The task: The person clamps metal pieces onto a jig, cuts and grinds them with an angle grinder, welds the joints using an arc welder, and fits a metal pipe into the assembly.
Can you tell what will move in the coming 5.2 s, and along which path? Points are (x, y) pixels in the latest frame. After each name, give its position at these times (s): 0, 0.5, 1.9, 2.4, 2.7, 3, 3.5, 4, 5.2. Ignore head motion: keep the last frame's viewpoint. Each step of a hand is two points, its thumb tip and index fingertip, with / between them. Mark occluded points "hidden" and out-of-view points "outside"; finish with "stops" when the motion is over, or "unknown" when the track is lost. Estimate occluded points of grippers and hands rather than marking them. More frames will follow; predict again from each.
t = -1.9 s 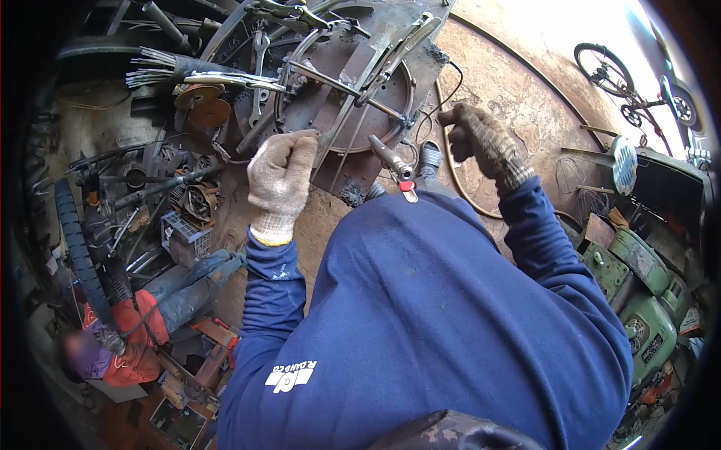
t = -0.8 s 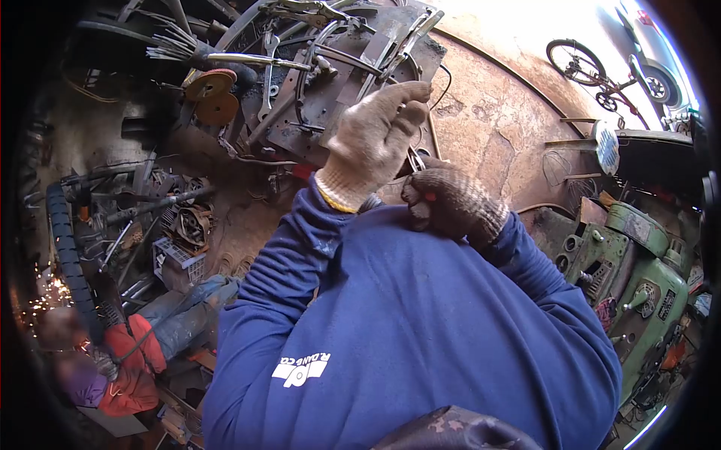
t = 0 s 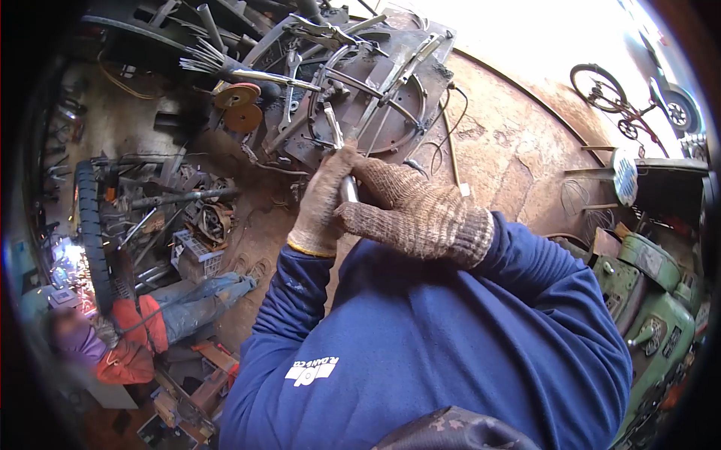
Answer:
locking pliers with red-tipped lever: (341, 152) (318, 125) (336, 99) (338, 105) (338, 102) (336, 102) (342, 93) (336, 104) (332, 103)
left hand: (345, 145)/(361, 146) (314, 113)/(332, 125) (324, 101)/(338, 87) (327, 86)/(341, 92) (317, 84)/(333, 90) (312, 89)/(322, 86) (298, 88)/(315, 83) (329, 80)/(337, 63) (333, 81)/(343, 66)
right hand: (346, 213)/(352, 177) (313, 162)/(295, 169) (333, 75)/(296, 98) (327, 75)/(299, 104) (326, 69)/(298, 103) (322, 73)/(294, 106) (308, 96)/(293, 113) (310, 97)/(298, 119) (297, 104)/(291, 119)

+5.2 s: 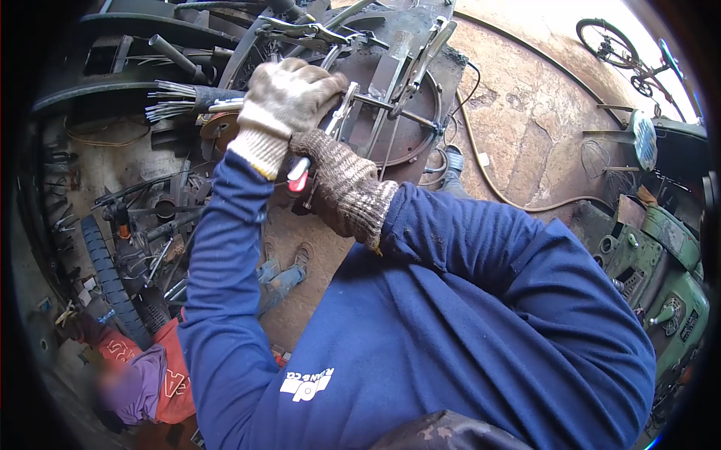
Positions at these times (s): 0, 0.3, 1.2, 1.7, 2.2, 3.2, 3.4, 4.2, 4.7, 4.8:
left hand: (328, 98)/(336, 77) (278, 100)/(264, 89) (311, 175)/(329, 160) (313, 180)/(325, 159) (308, 180)/(323, 164) (298, 176)/(314, 169) (294, 174)/(305, 169) (305, 185)/(320, 164) stops
right hand: (292, 140)/(289, 155) (290, 147)/(282, 158) (296, 152)/(295, 166) (294, 159)/(297, 167) (291, 158)/(284, 163) (289, 174)/(285, 156) (287, 158)/(286, 158) (288, 164)/(307, 163) (302, 172)/(291, 167) (299, 169)/(291, 164)

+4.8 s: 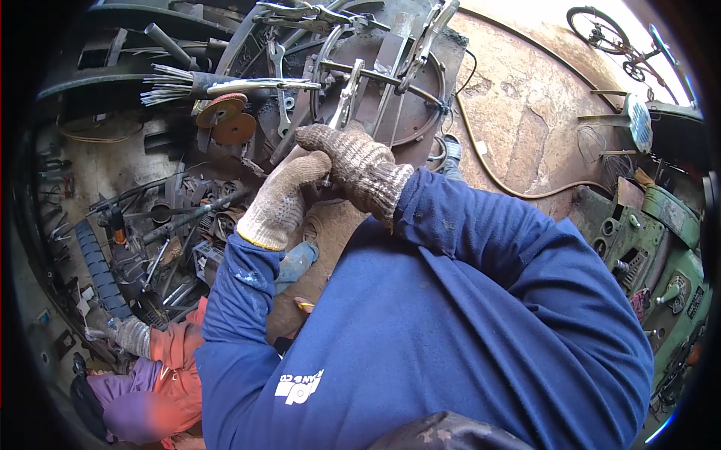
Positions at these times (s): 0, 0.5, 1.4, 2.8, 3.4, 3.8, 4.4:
left hand: (319, 162)/(331, 144) (320, 165)/(333, 141) (335, 147)/(345, 154) (323, 147)/(335, 138) (333, 146)/(343, 137) (324, 148)/(334, 147) (321, 138)/(334, 139)
right hand: (305, 146)/(295, 144) (304, 155)/(303, 149) (325, 186)/(316, 195) (322, 117)/(305, 142) (327, 132)/(312, 141) (325, 182)/(314, 187) (315, 178)/(302, 181)

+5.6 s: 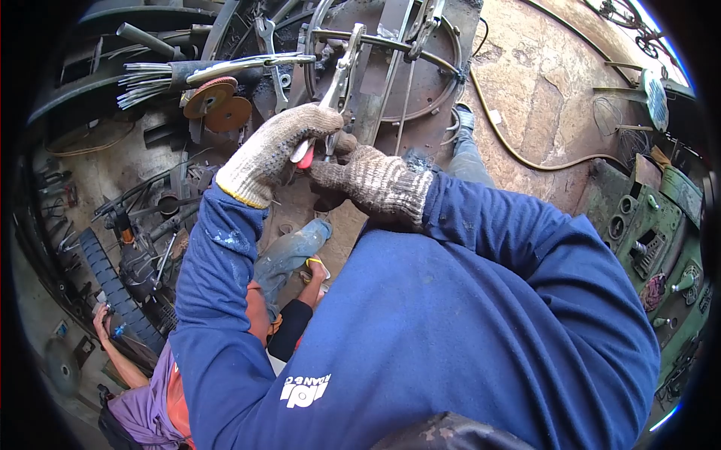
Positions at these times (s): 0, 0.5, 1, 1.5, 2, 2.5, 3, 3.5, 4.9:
left hand: (318, 127)/(336, 116) (337, 130)/(345, 123) (346, 125)/(346, 126) (347, 123)/(348, 127) (338, 119)/(352, 128) (326, 120)/(341, 122) (340, 119)/(354, 124) (340, 121)/(356, 125) (350, 120)/(356, 127)
right hand: (313, 169)/(307, 159) (308, 140)/(301, 136) (296, 177)/(312, 148) (313, 165)/(314, 149) (349, 204)/(327, 187) (320, 176)/(316, 179) (332, 187)/(318, 173) (322, 168)/(323, 171) (302, 171)/(311, 175)

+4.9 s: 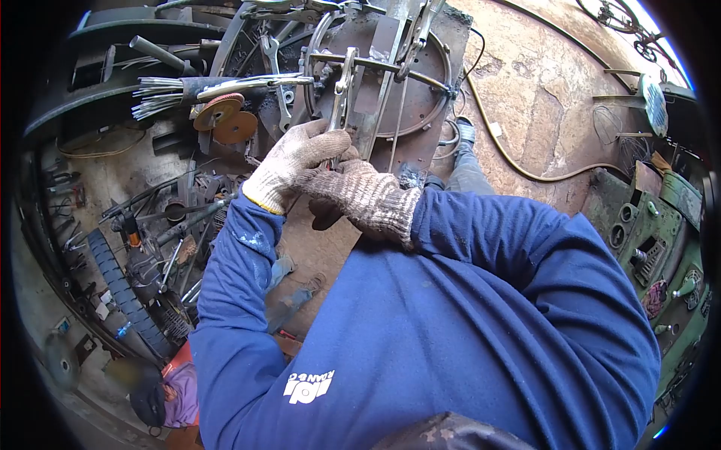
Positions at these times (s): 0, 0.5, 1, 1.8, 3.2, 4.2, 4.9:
locking pliers with red-tipped lever: (340, 101) (341, 106) (341, 99) (335, 123) (340, 105) (336, 103) (342, 70)
left hand: (344, 137)/(351, 144) (342, 143)/(343, 138) (344, 152)/(337, 136) (368, 160)/(349, 134) (349, 119)/(326, 119) (338, 128)/(323, 119) (360, 58)/(322, 57)
right hand: (301, 184)/(310, 187) (338, 202)/(351, 200) (476, 140)/(464, 138) (535, 89)/(536, 98) (531, 62)/(537, 69) (552, 118)/(550, 114) (546, 20)/(551, 29)

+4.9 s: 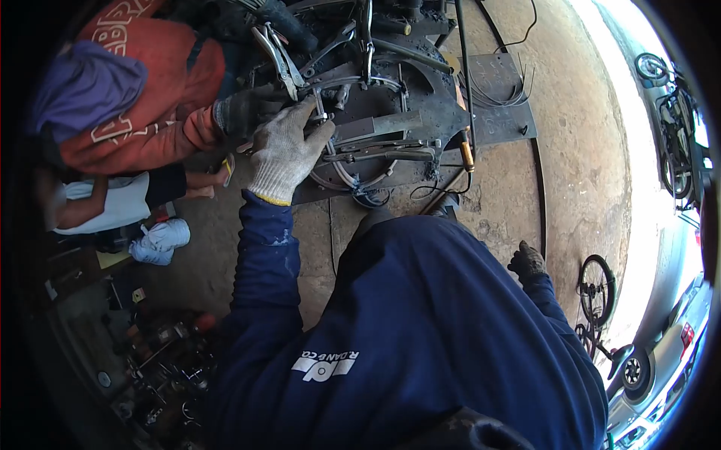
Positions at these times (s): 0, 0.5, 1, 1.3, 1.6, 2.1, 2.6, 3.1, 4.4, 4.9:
locking pliers with red-tipped lever: (309, 121) (306, 122) (296, 126) (286, 130) (286, 130) (295, 126) stops
black welding electrode holder with rod: hidden outside outside hidden hidden (567, 211) (495, 178) (447, 179) stops
left hand: (324, 127)/(313, 102) (324, 129)/(301, 99) (291, 141)/(275, 119) (282, 142)/(270, 122) (283, 143)/(273, 123) (287, 134)/(282, 120) (273, 140)/(260, 124) stops
right hand: (521, 239)/(515, 246) (518, 147)/(518, 146) outside unknown

